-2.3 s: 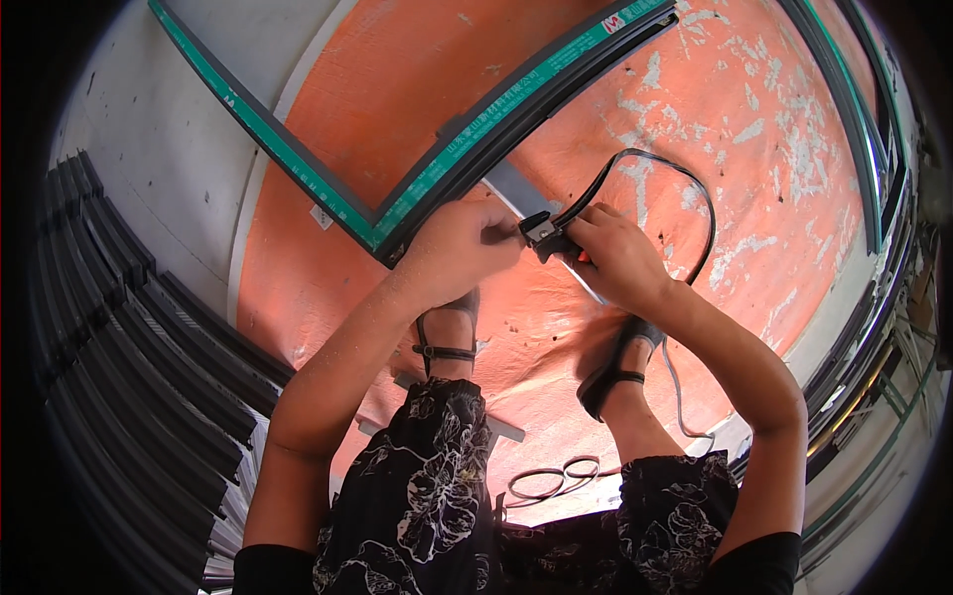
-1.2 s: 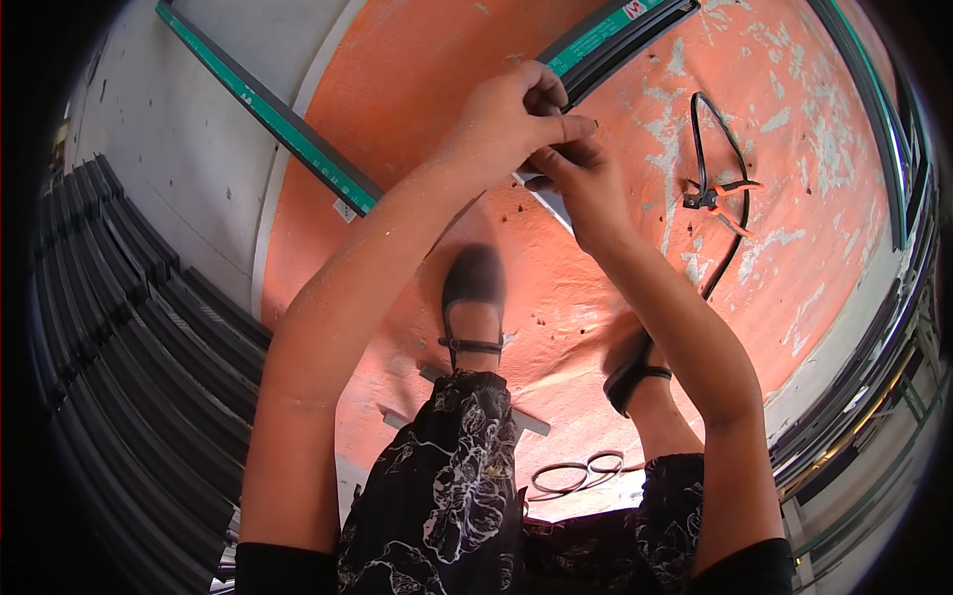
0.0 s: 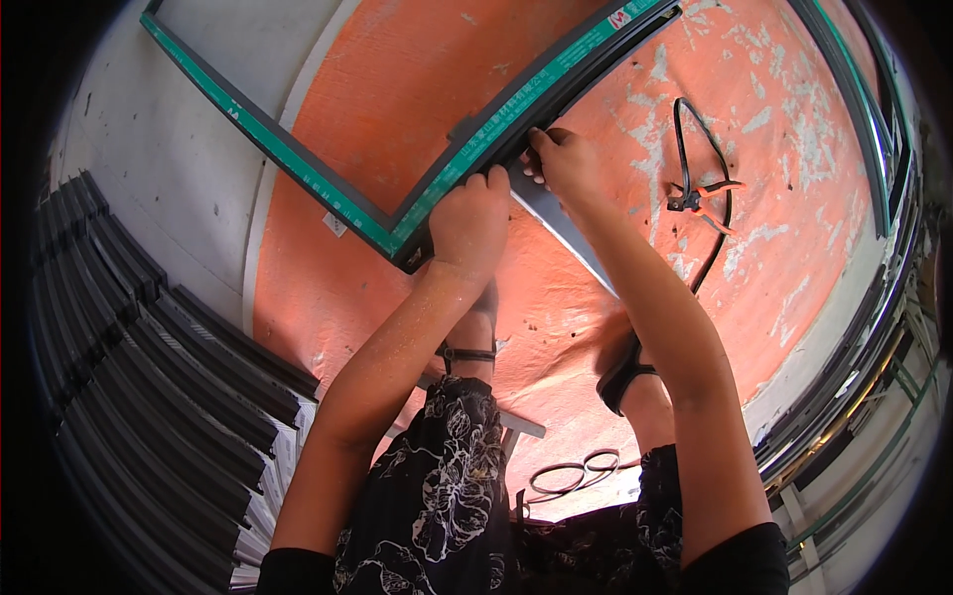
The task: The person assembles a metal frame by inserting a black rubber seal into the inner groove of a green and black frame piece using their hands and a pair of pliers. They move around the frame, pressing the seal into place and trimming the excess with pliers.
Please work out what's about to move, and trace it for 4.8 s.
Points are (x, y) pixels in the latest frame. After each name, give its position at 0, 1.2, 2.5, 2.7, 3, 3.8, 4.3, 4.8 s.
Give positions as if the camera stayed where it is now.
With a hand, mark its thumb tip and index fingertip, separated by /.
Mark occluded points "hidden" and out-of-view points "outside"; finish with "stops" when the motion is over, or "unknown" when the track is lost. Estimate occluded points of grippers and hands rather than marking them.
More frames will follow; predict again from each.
green and black metal frame: (484, 141) (501, 121) (513, 114) (517, 110) (513, 112) (548, 86) stops
left hand: (492, 194)/(493, 182) (473, 163)/(444, 153) (468, 168)/(437, 155) (472, 165)/(441, 153) (454, 179)/(420, 174) (496, 146)/(460, 163) (487, 153)/(454, 171) (489, 143)/(459, 165)
right hand: (534, 135)/(530, 151) (572, 106)/(563, 107) (515, 151)/(521, 144) (513, 148)/(524, 140) (538, 155)/(541, 143) (564, 131)/(548, 123) (544, 150)/(533, 145) (579, 128)/(552, 120)

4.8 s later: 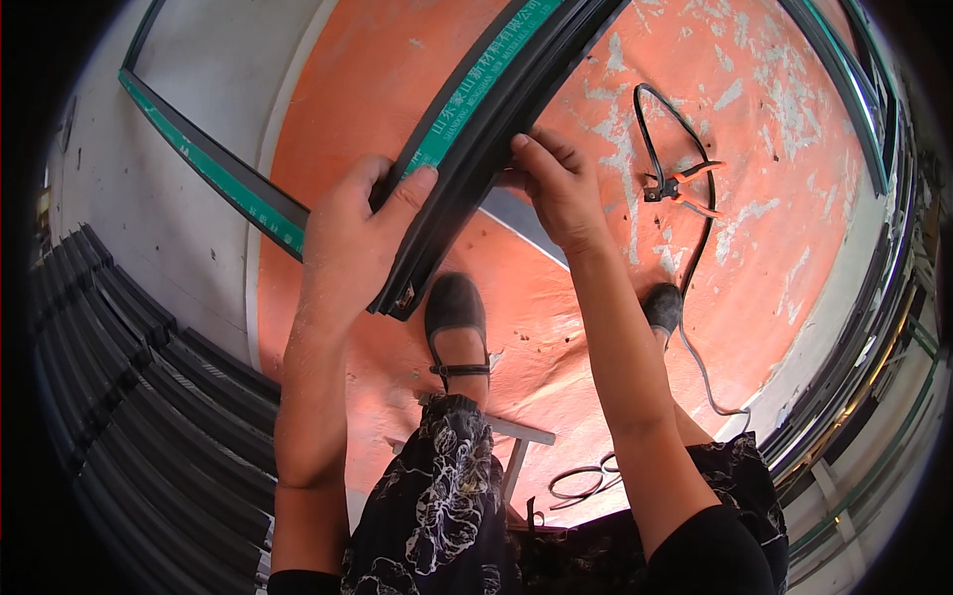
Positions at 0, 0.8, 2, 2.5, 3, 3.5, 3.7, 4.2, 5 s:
green and black metal frame: (476, 101) (490, 99) (484, 111) (483, 111) (482, 109) (482, 113) (485, 110) (492, 110) (489, 125)
left hand: (424, 170)/(406, 194) (436, 172)/(415, 192) (436, 179)/(415, 193) (442, 176)/(421, 190) (441, 177)/(417, 187) (440, 179)/(415, 190) (445, 175)/(419, 186) (452, 171)/(429, 179) (415, 253)/(396, 223)
right hand: (521, 136)/(496, 132) (490, 175)/(479, 175) (456, 240)/(446, 228) (446, 262)/(437, 249) (435, 283)/(427, 272) (428, 288)/(425, 271) (436, 268)/(433, 258) (455, 245)/(451, 253) (698, 255)/(696, 252)

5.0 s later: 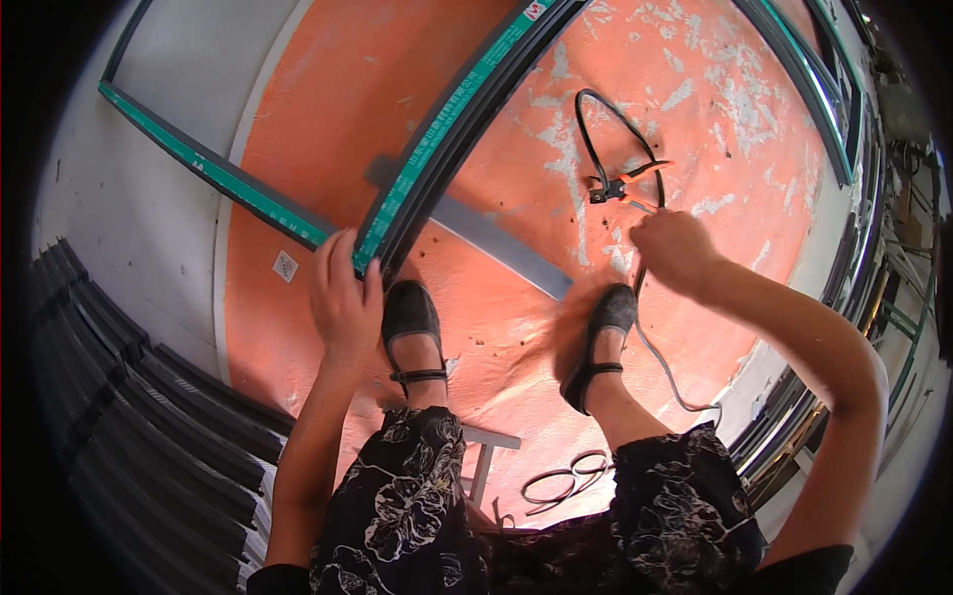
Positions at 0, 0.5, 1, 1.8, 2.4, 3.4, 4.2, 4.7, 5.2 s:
green and black metal frame: (435, 137) (213, 56) stops
orange-handled pliers: (618, 189) (602, 198) (707, 358) hidden hidden hidden hidden hidden hidden
left hand: (372, 261)/(354, 233) (386, 419)/(377, 402) (385, 395)/(385, 385) outside (556, 436)/(524, 404) (524, 480)/(516, 456) (507, 555)/(490, 527) outside outside
right hand: (652, 254)/(650, 250) (605, 205)/(607, 179) (701, 360)/(713, 346) (687, 536)/(700, 517) (504, 481)/(509, 442) (472, 479)/(447, 446) (471, 493)/(469, 470) stops

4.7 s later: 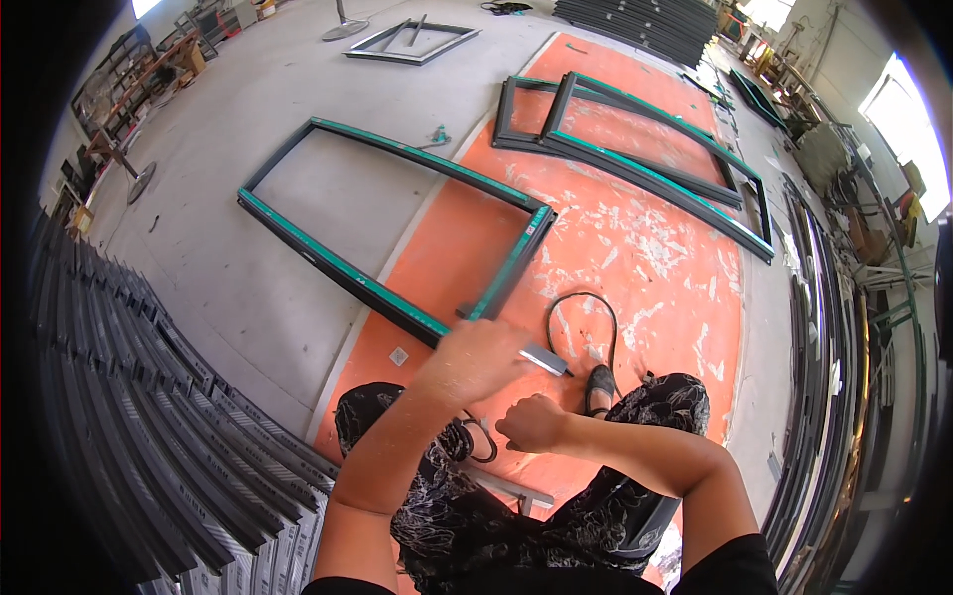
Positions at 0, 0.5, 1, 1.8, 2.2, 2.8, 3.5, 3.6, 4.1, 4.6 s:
green and black metal frame: (399, 226) (399, 226) (399, 226) (399, 226) (399, 226) (399, 226) (399, 226) (399, 226) (416, 226) (442, 213)
left hand: (526, 366)/(515, 349) (505, 353)/(496, 324) stops
right hand: (513, 447)/(514, 433) (513, 448)/(516, 432) (510, 446)/(507, 432) (501, 443)/(506, 439) (500, 445)/(504, 437) (514, 450)/(514, 443) (529, 431)/(517, 421) (555, 430)/(545, 417) (435, 340)/(439, 329) (454, 329)/(455, 321)

